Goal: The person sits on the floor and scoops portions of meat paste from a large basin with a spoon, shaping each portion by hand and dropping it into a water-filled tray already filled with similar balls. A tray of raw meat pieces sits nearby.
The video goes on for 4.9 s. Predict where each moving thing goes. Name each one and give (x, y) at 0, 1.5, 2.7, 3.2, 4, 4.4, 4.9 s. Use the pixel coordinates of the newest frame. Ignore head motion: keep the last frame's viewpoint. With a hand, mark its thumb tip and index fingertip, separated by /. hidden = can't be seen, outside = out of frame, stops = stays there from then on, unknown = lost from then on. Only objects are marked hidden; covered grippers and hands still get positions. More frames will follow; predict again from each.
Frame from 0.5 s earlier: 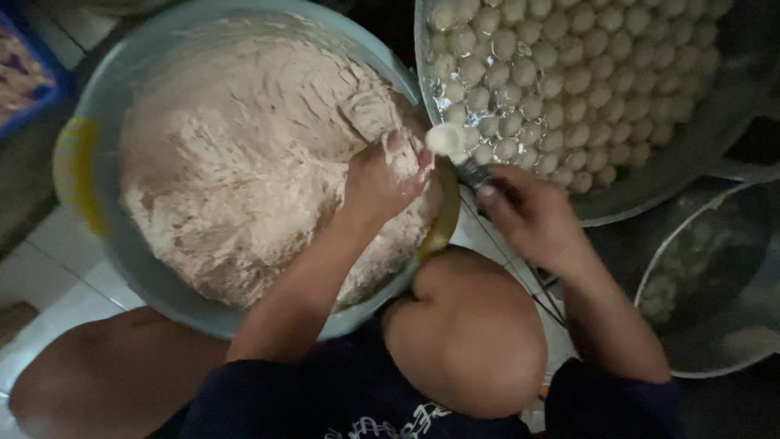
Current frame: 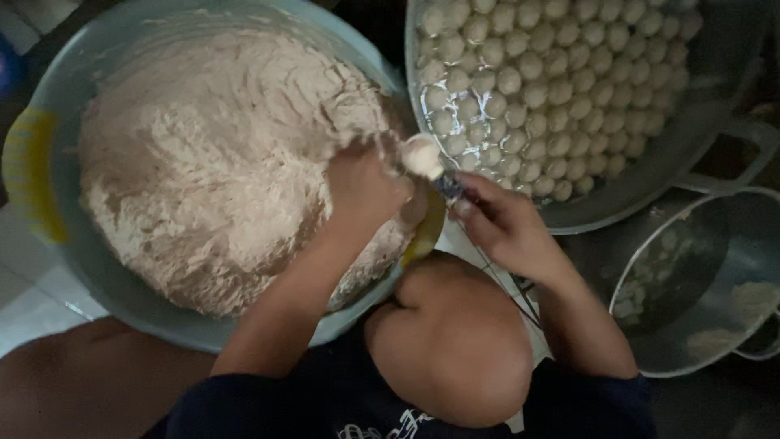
metal spoon with black handle: (444, 182) (470, 156) (451, 171) (497, 132) (437, 184) (439, 211) (442, 178)
meat paste ball: hidden hidden (396, 175) (483, 113) hidden hidden hidden
left hand: (408, 170)/(388, 146) (412, 164)/(393, 158) (418, 184)/(396, 163) (401, 151)/(382, 110) (412, 171)/(396, 152) (389, 166)/(377, 151) (406, 167)/(386, 158)
right hand: (464, 209)/(452, 179) (482, 189)/(477, 162) (469, 202)/(469, 164) (504, 168)/(510, 139) (456, 215)/(454, 182) (454, 232)/(443, 201) (461, 211)/(454, 180)

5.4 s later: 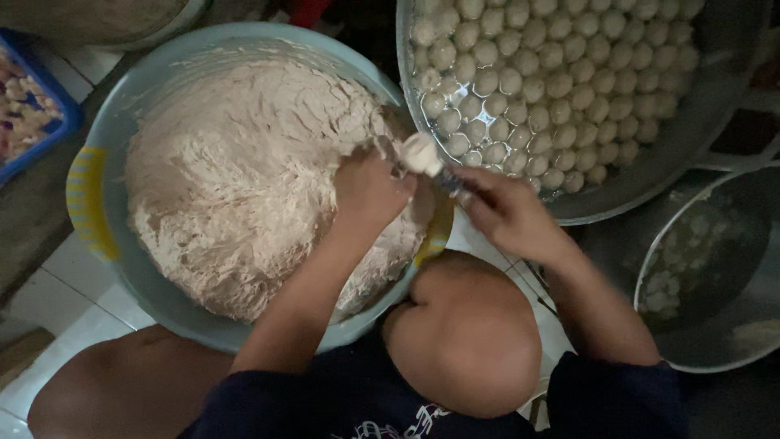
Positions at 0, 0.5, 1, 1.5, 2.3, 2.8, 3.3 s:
metal spoon with black handle: (445, 178) (489, 113) (453, 175) (457, 166) (435, 193) (491, 120) (504, 118)
meat paste ball: (420, 155) (473, 97) hidden hidden hidden hidden hidden
meat paste ball: hidden hidden (397, 172) (433, 141) hidden hidden hidden
meat paste ball: hidden hidden hidden hidden (410, 171) (472, 100) hidden
left hand: (411, 172)/(397, 157) (415, 177)/(387, 141) (420, 167)/(403, 161) (416, 174)/(401, 165) (419, 171)/(409, 163) (409, 233)/(363, 206) (407, 160)/(388, 146)
right hand: (470, 201)/(453, 173) (501, 141)/(498, 111) (474, 202)/(467, 175) (476, 192)/(462, 169) (456, 217)/(443, 185) (496, 153)/(504, 113) (510, 152)/(524, 125)

